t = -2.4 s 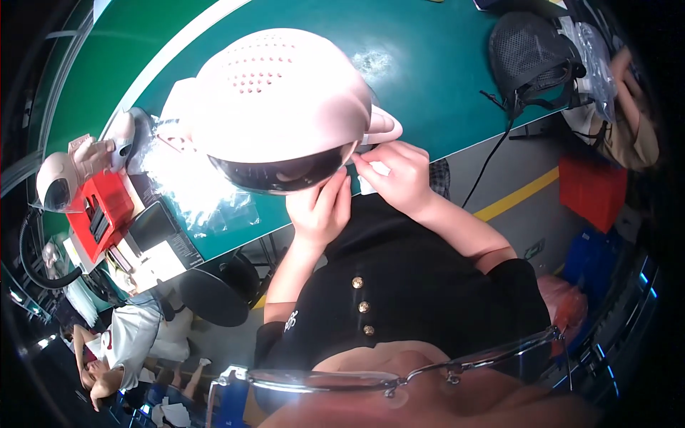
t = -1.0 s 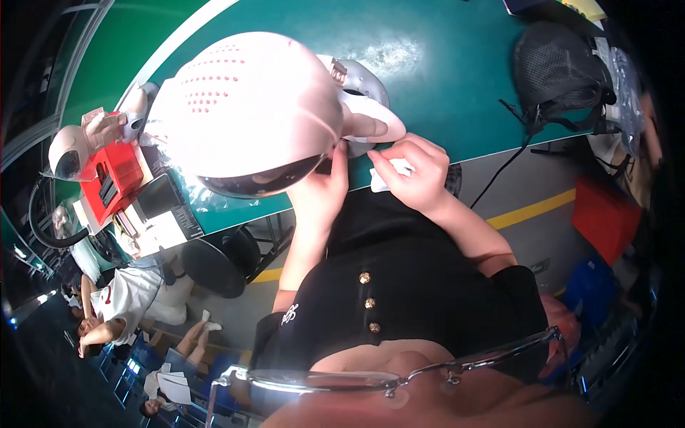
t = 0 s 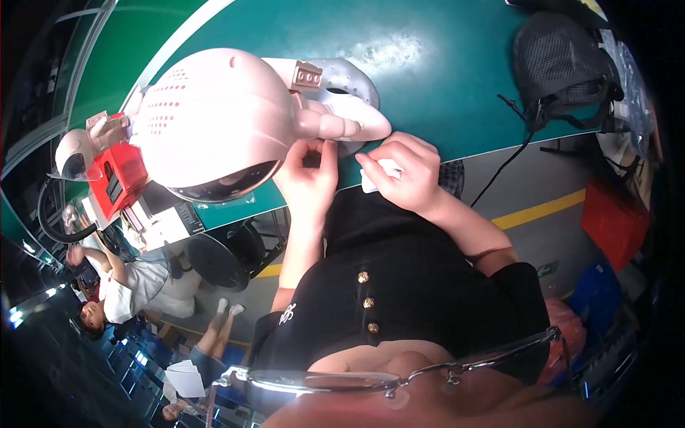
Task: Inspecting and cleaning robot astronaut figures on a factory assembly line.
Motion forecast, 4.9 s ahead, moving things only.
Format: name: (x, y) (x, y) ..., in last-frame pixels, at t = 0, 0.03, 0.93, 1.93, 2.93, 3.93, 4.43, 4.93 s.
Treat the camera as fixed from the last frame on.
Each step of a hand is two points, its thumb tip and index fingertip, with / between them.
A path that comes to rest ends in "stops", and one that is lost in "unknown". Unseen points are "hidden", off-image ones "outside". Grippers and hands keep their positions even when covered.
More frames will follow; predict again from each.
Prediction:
pink astronaut figure: (262, 120) (263, 118) (288, 97) (288, 97) (296, 87) (260, 84) stops
white cleaning cloth: (378, 174) (378, 173) (429, 120) (439, 128) (406, 115) (376, 129) (385, 132) (383, 137)
left hand: (332, 139)/(324, 150) (332, 138)/(324, 149) (332, 152)/(318, 134) (366, 190)/(364, 169) (374, 165)/(352, 122) (374, 165)/(323, 130) (380, 162)/(316, 126) (375, 172)/(315, 125)
right hand: (364, 156)/(378, 158) (364, 156)/(378, 158) (441, 103)/(446, 82) (438, 100)/(445, 89) (378, 93)/(361, 49) (349, 96)/(344, 54) (365, 83)/(360, 64) (363, 86)/(356, 66)

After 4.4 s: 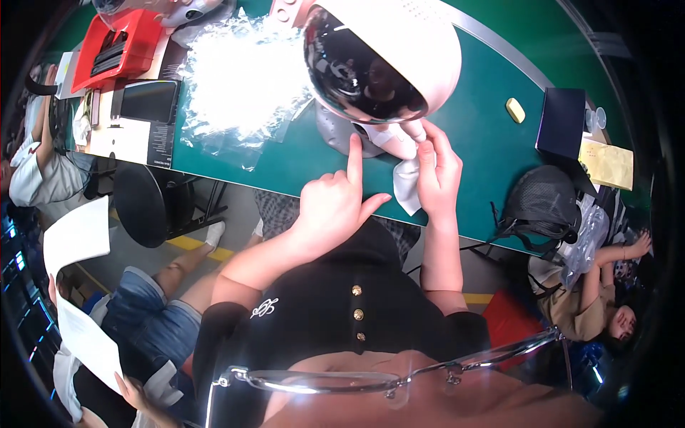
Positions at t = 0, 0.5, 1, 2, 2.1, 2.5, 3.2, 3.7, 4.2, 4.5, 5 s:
pink astronaut figure: (375, 80) (371, 81) (372, 85) (341, 80) (341, 80) (339, 84) (371, 88) (542, 23) outside outside outside
white cleaning cloth: (408, 182) (407, 182) (409, 186) (467, 148) (487, 120) (487, 155) (482, 222) stops
left hand: (378, 200)/(350, 140) (370, 206)/(351, 140) (365, 206)/(353, 139) (312, 148)/(297, 113) (307, 159)/(300, 130) (311, 158)/(313, 138) (321, 153)/(319, 139) (325, 156)/(322, 142) (323, 152)/(319, 140) (318, 145)/(313, 135) unknown
right hand: (421, 138)/(420, 120) (418, 140)/(417, 120) (420, 140)/(419, 120) (447, 140)/(449, 110) (438, 104)/(436, 89) (398, 106)/(374, 91) (360, 135)/(381, 66) (428, 99)/(417, 45) (440, 13)/outside outside outside

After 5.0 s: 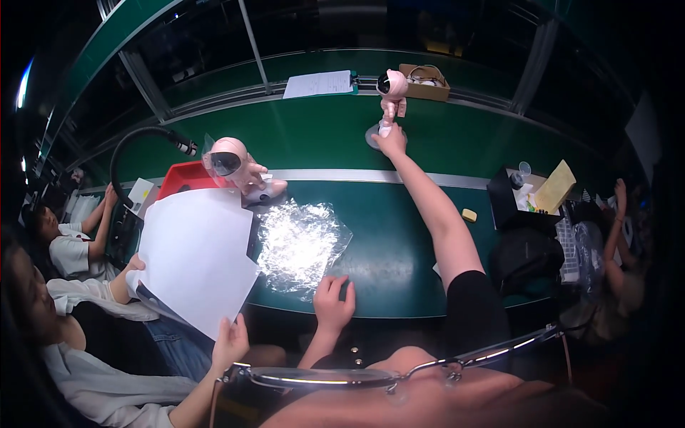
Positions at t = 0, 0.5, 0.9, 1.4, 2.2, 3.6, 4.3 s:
pink astronaut figure: (391, 109) (366, 106) (366, 106) (366, 106) (367, 120) (421, 186) (418, 196)
white cleaning cloth: (437, 270) (437, 270) (445, 234) (440, 233) (438, 231) (457, 156) (446, 170)
right hand: (374, 138)/(390, 126) (443, 269)/(439, 232) (443, 243)/(443, 231) (433, 237)/(436, 231) (428, 229)/(433, 228) (470, 211)/(478, 203) (454, 237)/(466, 217)

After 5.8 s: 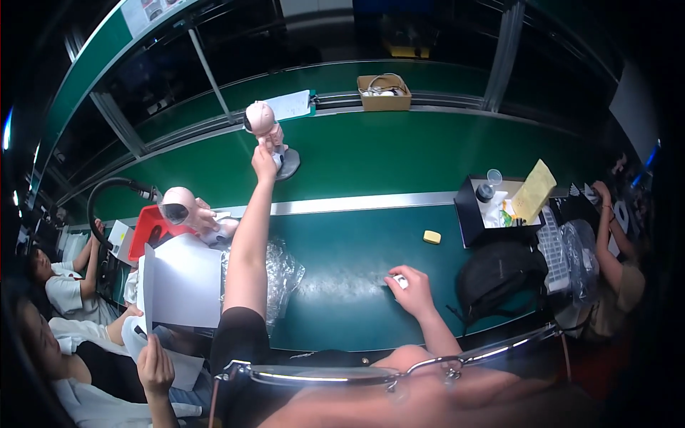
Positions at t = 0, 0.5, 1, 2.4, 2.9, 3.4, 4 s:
pink astronaut figure: (271, 139) (78, 267) stops
white cleaning cloth: (399, 281) (396, 280) (362, 238) (365, 237) (372, 242) stops
left hand: (260, 139)/(268, 146) (297, 176)/(298, 175) (351, 242)/(346, 233) (351, 237)/(345, 227) (360, 246)/(357, 237) (360, 245)/(355, 232) (362, 247)/(357, 231)
right hand: (387, 279)/(392, 274) (383, 284)/(390, 271) (372, 235)/(375, 228) (377, 231)/(383, 233) (377, 226)/(379, 229) (371, 237)/(373, 232) (373, 236)/(374, 234)

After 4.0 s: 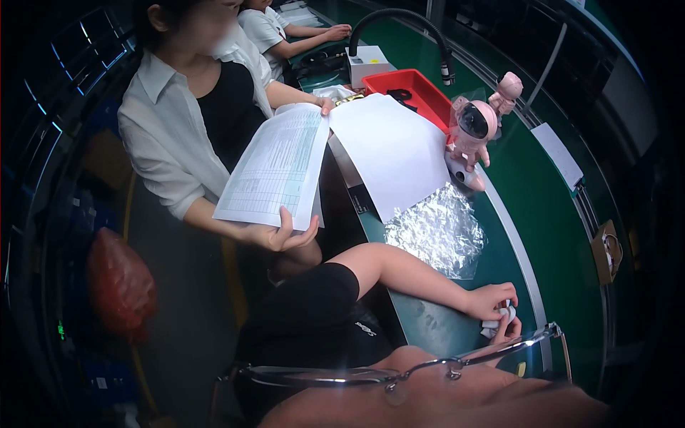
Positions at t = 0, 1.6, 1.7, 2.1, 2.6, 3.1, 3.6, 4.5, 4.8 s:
white cleaning cloth: (499, 320) (511, 316) (508, 313) (504, 317) (511, 314) (510, 311) (511, 310) (507, 312) (505, 312)
left hand: (501, 316)/(513, 306) (502, 316)/(508, 311) (503, 310)/(510, 303) (504, 306)/(510, 299) (493, 327)/(500, 325) (493, 326)/(497, 323) stops
right hand: (506, 317)/(507, 315) (502, 321)/(513, 318) (502, 315)/(517, 313) (509, 318)/(516, 319) (513, 319)/(521, 320) (513, 318)/(515, 319) (512, 316)/(514, 316) stops

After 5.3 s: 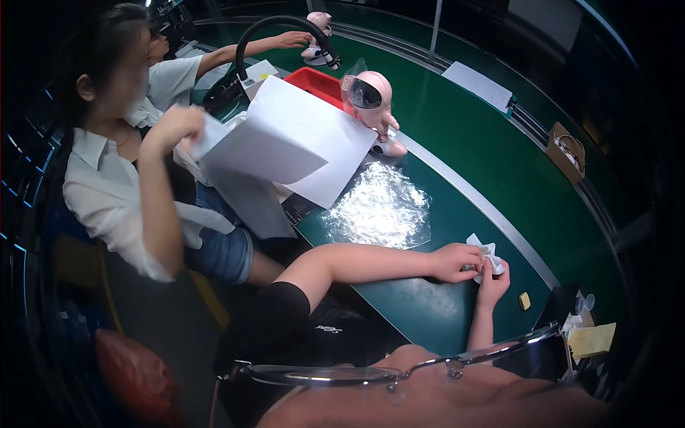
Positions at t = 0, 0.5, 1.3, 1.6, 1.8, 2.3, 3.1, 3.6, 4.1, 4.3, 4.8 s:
left hand: (474, 274)/(477, 271) (477, 274)/(478, 271) (478, 274)/(480, 269) (478, 274)/(481, 269) (476, 276)/(479, 273) (477, 279)/(479, 274) (477, 277)/(483, 270) (477, 271)/(489, 253) (476, 266)/(488, 242) (476, 263)/(482, 248) (477, 265)/(480, 256)
right hand: (488, 260)/(492, 258) (491, 260)/(494, 259) (494, 261)/(497, 260) (501, 261)/(505, 259) (502, 261)/(508, 259) (502, 260)/(502, 257) (493, 260)/(494, 265) stops

